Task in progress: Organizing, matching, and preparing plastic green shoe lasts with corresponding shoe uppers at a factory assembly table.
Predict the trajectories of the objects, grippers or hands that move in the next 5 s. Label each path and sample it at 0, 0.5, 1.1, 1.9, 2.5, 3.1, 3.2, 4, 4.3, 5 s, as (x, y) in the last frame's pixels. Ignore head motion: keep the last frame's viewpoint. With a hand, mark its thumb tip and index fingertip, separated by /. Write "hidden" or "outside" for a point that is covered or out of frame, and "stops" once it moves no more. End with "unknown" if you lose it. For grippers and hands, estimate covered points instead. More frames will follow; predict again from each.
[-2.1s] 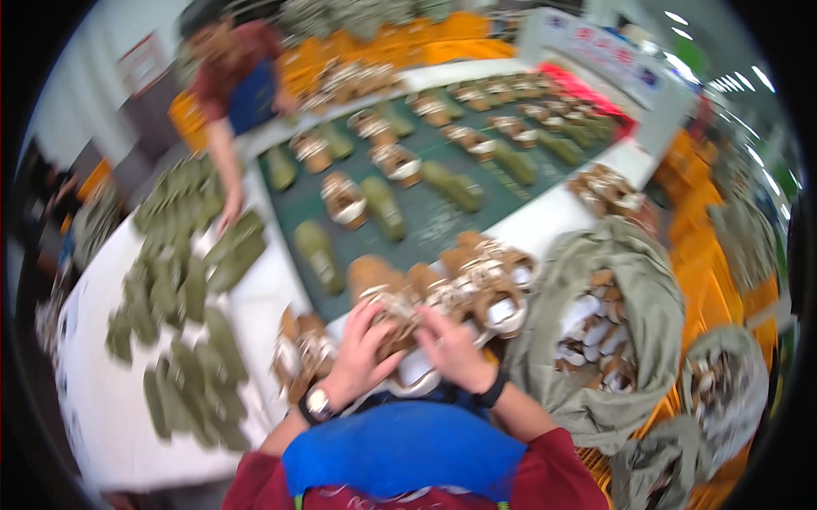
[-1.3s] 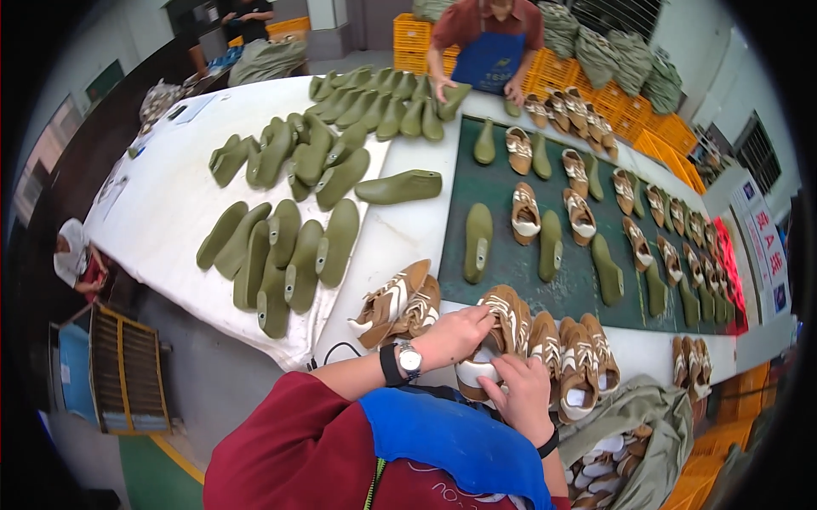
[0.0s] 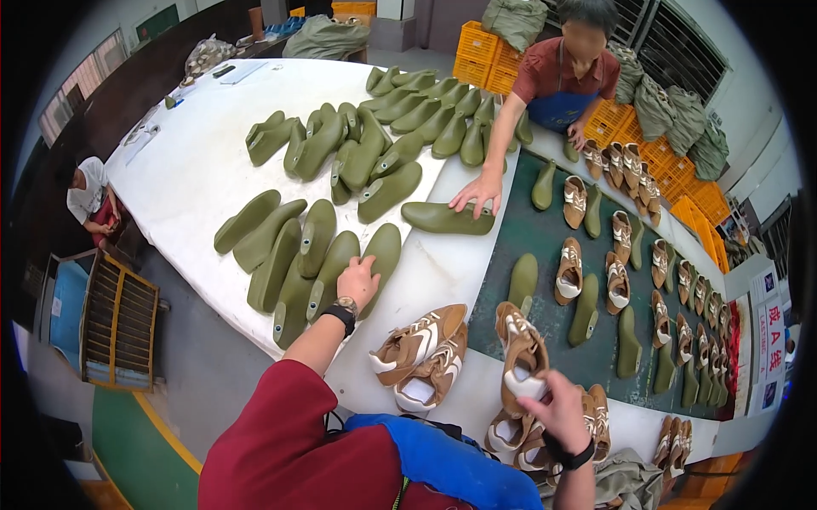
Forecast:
brown and white shoe upper: (522, 357) (510, 264) (508, 241) (529, 246) stops
pair of brown and white shoe uppers: (423, 354) (423, 354) (423, 354) (423, 354) (421, 352) (486, 385) (484, 386) (461, 382) stops
green plastic shoe last: (389, 191) (389, 191) (389, 191) (389, 191) (389, 191) (389, 191) (389, 191) (389, 191) (389, 191) (468, 213)
left hand: (376, 278)/(371, 260) (372, 281)/(367, 262) (365, 285)/(360, 265) (358, 263)/(355, 241) (384, 317)/(388, 285) (462, 388)/(451, 347) (464, 389)/(451, 350) (328, 152)/(322, 126) (343, 183)/(335, 167) (395, 180)/(401, 165)
right hand: (519, 402)/(538, 380) (511, 287)/(519, 269) (503, 268)/(506, 255) (616, 474)/(623, 461) (575, 437)/(593, 424) (581, 437)/(576, 434) (580, 437)/(576, 435) (593, 150)/(585, 145) (376, 191)/(399, 177) (460, 230)/(467, 220)

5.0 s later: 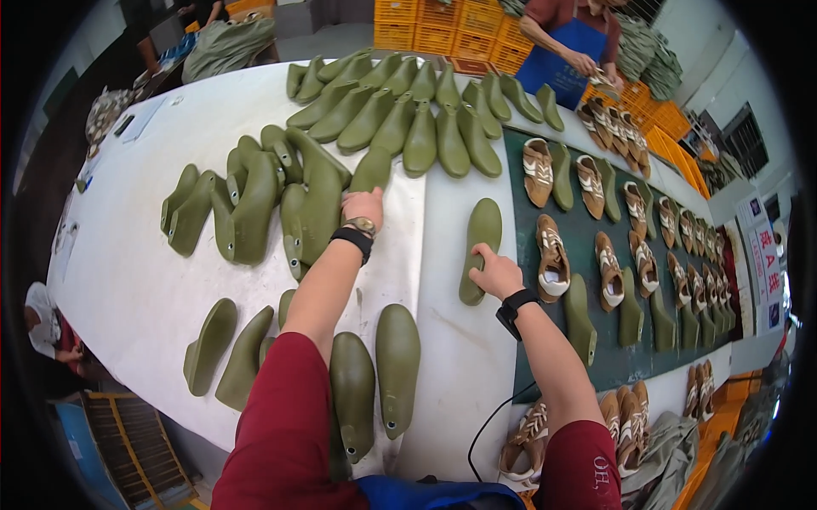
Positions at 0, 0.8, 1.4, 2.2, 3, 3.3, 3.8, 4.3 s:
green plastic shoe last: (481, 250) (498, 291) (491, 285) (495, 324) stops
green plastic shoe last: (369, 178) (461, 304) stops
green plastic shoe last: (322, 210) (333, 216) (392, 250) (429, 298) (421, 294) stops
green plastic shoe last: (295, 229) (300, 218) (360, 236) (392, 293) (385, 297) stops
green plastic shoe last: (397, 368) (397, 368) (397, 368) (397, 368) (420, 429) (454, 436) stops
green plastic shoe last: (352, 395) (352, 395) (352, 395) (352, 395) (377, 414) (420, 417) (427, 422) (427, 422)
left hand: (369, 217)/(369, 193) (350, 236)/(322, 212) (390, 256)/(364, 252) (402, 321)/(378, 293) (388, 451)/(364, 419) (424, 462)/(413, 428) (279, 400)/(262, 367) (235, 196)/(224, 176)
right hand: (475, 273)/(478, 254) (490, 323)/(491, 302) (483, 313)/(485, 294) (480, 347)/(493, 310) (412, 458)/(413, 443) (439, 461)/(444, 444) (466, 449)/(460, 427) (462, 120)/(464, 118)

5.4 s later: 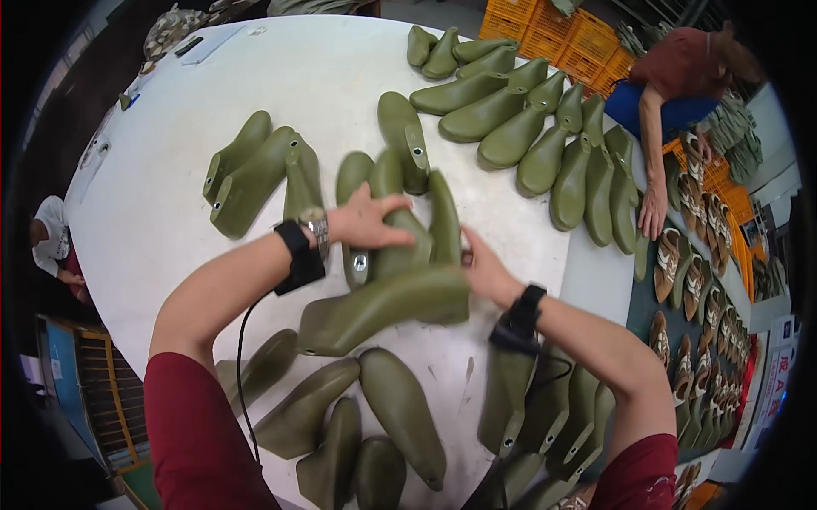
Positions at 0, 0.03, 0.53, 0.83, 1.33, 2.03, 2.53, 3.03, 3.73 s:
green plastic shoe last: (402, 416) (402, 416) (338, 389) (332, 381) (324, 369) (324, 369) hidden hidden hidden
green plastic shoe last: (383, 310) (381, 329) (451, 450) stops
green plastic shoe last: (356, 217) (363, 230) (412, 306) (412, 306) (412, 306) (412, 306) (412, 306) (412, 306) hidden
green plastic shoe last: (397, 227) (401, 240) (431, 351) (431, 351) (431, 351) (431, 351) (431, 351) (431, 351) hidden
green plastic shoe last: (444, 223) (443, 241) (482, 347) stops
green plastic shoe last: (403, 140) (403, 140) (408, 137) (409, 145) (409, 438) stops
two green plastic shoe lasts: (245, 172) (245, 172) (245, 172) (245, 172) (245, 172) (245, 172) (250, 164) (293, 230) (335, 375)
left hand: (416, 240)/(410, 204) (415, 263)/(415, 226) (442, 160)/(420, 127) (422, 159)/(412, 145) (469, 354)/(476, 279) (352, 208)/(351, 172) (237, 184)/(229, 176) (264, 277)/(256, 244) outside
right hand: (445, 264)/(456, 225) (442, 289)/(452, 249) (536, 380)/(532, 356) (551, 433)/(546, 413) (544, 461)/(542, 430) (534, 463)/(528, 439) (540, 482)/(539, 460) outside outside

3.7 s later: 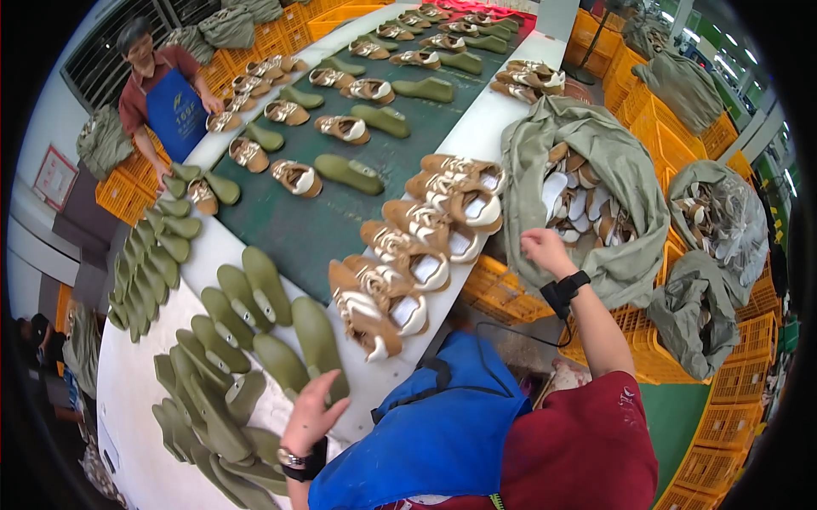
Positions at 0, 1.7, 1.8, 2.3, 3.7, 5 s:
brown and white shoe upper: hidden (339, 234) (267, 245) (190, 255) stops
left hand: (348, 403)/(336, 374) (333, 253)/(325, 230) (250, 251)/(258, 239) (361, 250)/(358, 241) (493, 253)/(470, 194) (494, 231)/(504, 226)
right hand: (523, 241)/(521, 239) (497, 203)/(488, 188) (523, 212)/(516, 200) (558, 236)/(555, 227) (525, 161)/(522, 157) (516, 235)/(525, 212)

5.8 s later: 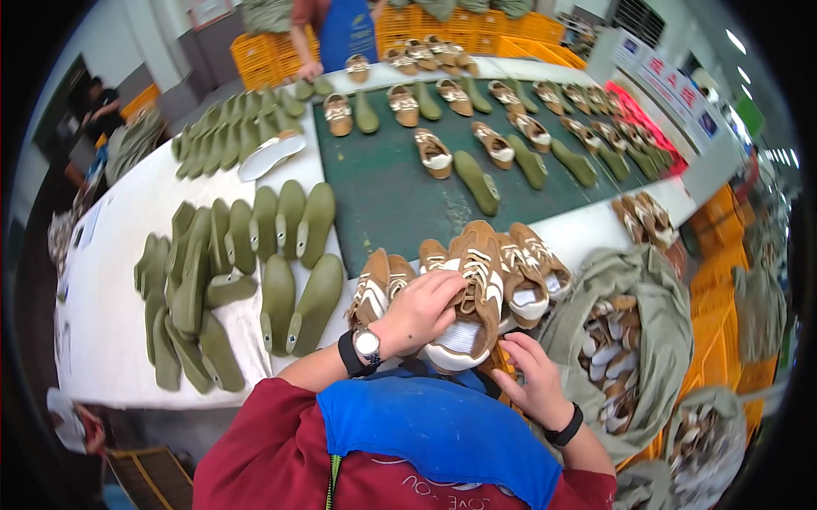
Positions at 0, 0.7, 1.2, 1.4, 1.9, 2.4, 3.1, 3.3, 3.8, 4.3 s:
brown and white shoe upper: (468, 293) (465, 218) (551, 237) (539, 223) (380, 186) (378, 171) stops
green plastic shoe last: (315, 223) (312, 222) (374, 212) (398, 203) (415, 200) stops
left hand: (450, 306)/(463, 282) (313, 229)/(301, 201) (376, 216)/(375, 204) (409, 213)/(401, 200) (322, 251)/(323, 229) (326, 303)/(322, 280) (432, 338)/(452, 311) (427, 337)/(450, 312) (389, 356)/(412, 333) (390, 354)/(409, 330)
right hand: (495, 374)/(503, 343) (486, 282)/(498, 262) (559, 289)/(569, 282) (538, 287)/(557, 271) (386, 193)/(390, 181) (404, 195)/(396, 186) (509, 466)/(499, 453) outside outside outside

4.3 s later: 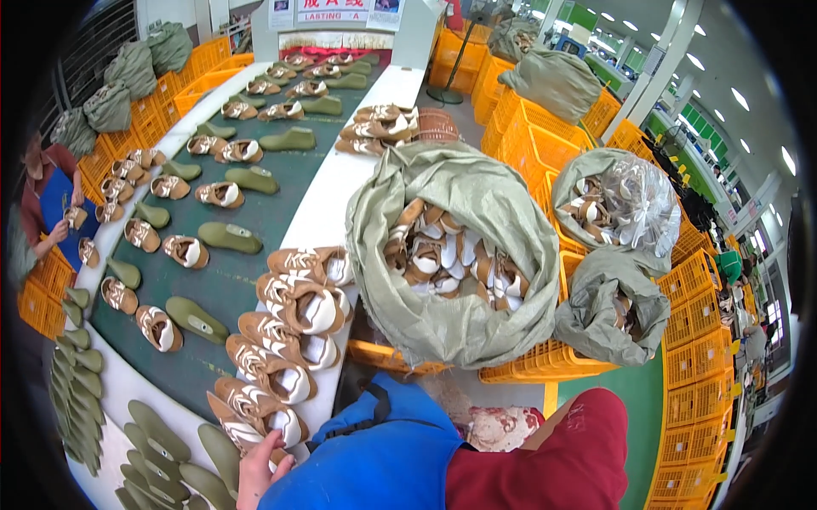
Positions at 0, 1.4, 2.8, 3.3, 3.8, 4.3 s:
left hand: (289, 461)/(276, 433) (266, 479)/(256, 457) (235, 450)/(231, 433) outside outside (283, 344)/(284, 331)
right hand: (519, 468)/(511, 471) (467, 443)/(474, 424) (438, 410)/(439, 412) (390, 211)/(379, 212) (465, 241)/(466, 243) (506, 269)/(515, 254)

